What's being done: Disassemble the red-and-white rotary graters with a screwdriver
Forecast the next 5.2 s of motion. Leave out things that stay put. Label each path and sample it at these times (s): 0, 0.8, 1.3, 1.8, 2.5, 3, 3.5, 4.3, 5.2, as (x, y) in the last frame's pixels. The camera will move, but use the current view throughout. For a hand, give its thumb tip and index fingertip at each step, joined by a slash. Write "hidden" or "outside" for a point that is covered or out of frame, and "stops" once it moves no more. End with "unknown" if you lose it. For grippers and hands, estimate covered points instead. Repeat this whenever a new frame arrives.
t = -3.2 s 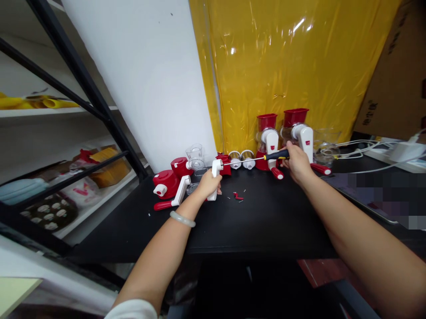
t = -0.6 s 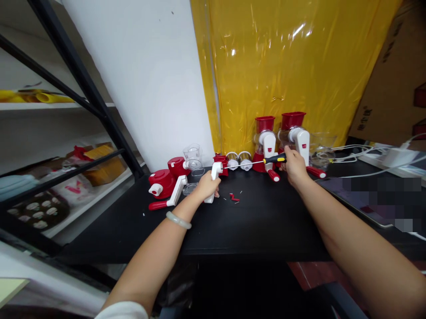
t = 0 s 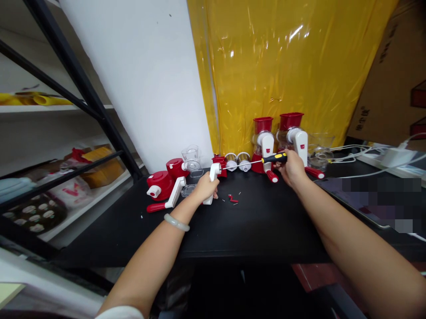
right hand: (284, 147)/(283, 153) (289, 143)/(280, 154) (289, 145)/(280, 151) (285, 146)/(282, 147) (278, 145)/(278, 152) (280, 146)/(280, 152) (280, 149)/(279, 153) (284, 146)/(280, 156) (295, 145)/(281, 155)

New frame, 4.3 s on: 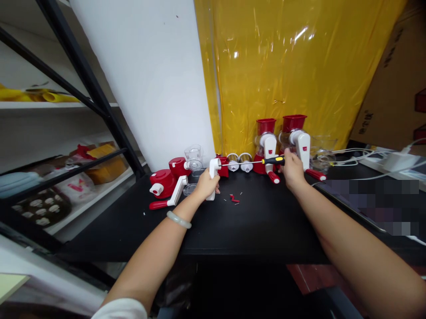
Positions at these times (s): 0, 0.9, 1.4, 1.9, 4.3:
right hand: (286, 147)/(282, 157) (298, 147)/(283, 156) (294, 146)/(283, 155) (292, 146)/(282, 155) unknown

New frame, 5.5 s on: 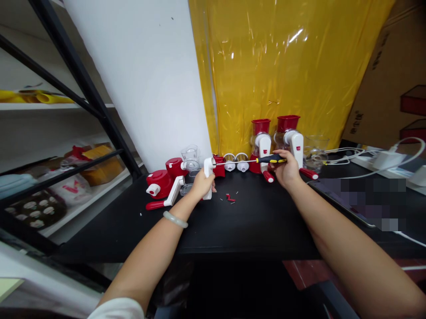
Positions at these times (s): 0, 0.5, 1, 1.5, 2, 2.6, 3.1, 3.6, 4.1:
black and yellow screwdriver: (260, 159) (260, 160) (260, 161) (259, 159) (259, 160) (269, 161) (263, 165) (250, 169) (244, 180)
left hand: (213, 177)/(212, 173) (213, 177)/(212, 174) (214, 176)/(212, 172) (214, 175)/(211, 173) (213, 175)/(211, 172) (215, 179)/(215, 174) (216, 180)/(216, 175) (220, 178)/(215, 173) (214, 167)/(218, 172)
right hand: (281, 149)/(277, 153) (279, 148)/(275, 154) (277, 152)/(275, 155) (275, 147)/(273, 155) (274, 147)/(274, 156) (290, 151)/(286, 154) (274, 155)/(273, 159) (248, 169)/(254, 170) (249, 193)/(249, 185)

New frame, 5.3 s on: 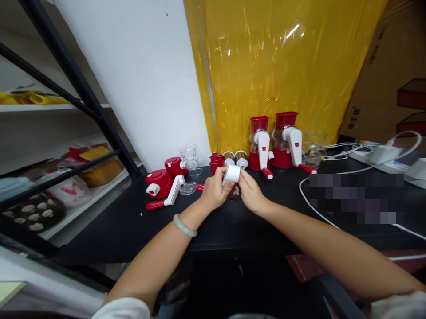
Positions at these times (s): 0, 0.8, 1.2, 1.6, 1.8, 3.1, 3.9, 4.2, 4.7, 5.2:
white crank handle with red grip: (226, 180) (227, 176) (227, 175) (208, 179) (210, 185) (216, 196) (216, 196) (217, 193) (221, 182) (225, 186)
white crank cover plate: hidden hidden hidden (244, 172) (244, 171) (236, 178) (236, 179) (238, 177) (224, 175) (226, 177)
left hand: (235, 182)/(230, 171) (232, 177)/(229, 169) (232, 176)/(230, 169) (211, 162)/(211, 171) (218, 171)/(212, 177) (180, 190)/(178, 189) (182, 189)/(173, 186) (223, 197)/(210, 195) (222, 181)/(221, 186) (226, 186)/(227, 186)
right hand: (234, 173)/(231, 179) (237, 171)/(237, 181) (238, 171)/(237, 179) (261, 157)/(260, 169) (258, 157)/(258, 168) (229, 173)/(230, 178) (230, 175)/(230, 181) (232, 174)/(233, 178) (234, 181)/(230, 180) (235, 180)/(231, 180)

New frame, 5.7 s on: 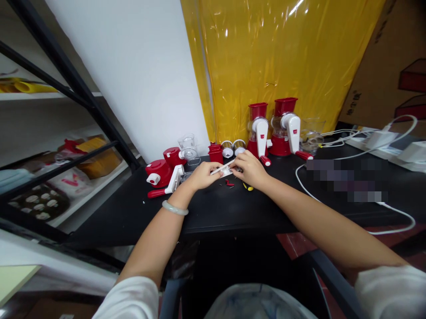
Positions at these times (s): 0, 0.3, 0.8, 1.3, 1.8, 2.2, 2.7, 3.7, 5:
white crank handle with red grip: (222, 173) (222, 173) (224, 171) (225, 172) (226, 174) (227, 175) (228, 178) (171, 161) (173, 166)
white crank cover plate: (224, 167) (224, 166) (223, 166) (224, 168) (226, 168) (228, 170) (229, 173) (167, 158) (171, 163)
left hand: (222, 174)/(226, 172) (222, 173)/(225, 174) (221, 173)/(223, 172) (219, 175)/(223, 175) (221, 176)/(226, 174) (225, 177)/(227, 176) (227, 179)/(229, 178) (171, 167)/(163, 166) (176, 167)/(167, 166)
right hand: (231, 168)/(231, 170) (231, 168)/(230, 170) (233, 177)/(232, 178) (234, 167)/(231, 162) (234, 172)/(229, 165) (233, 174)/(231, 167) (234, 178)/(228, 172) (234, 166)/(231, 166) (232, 177)/(228, 175)

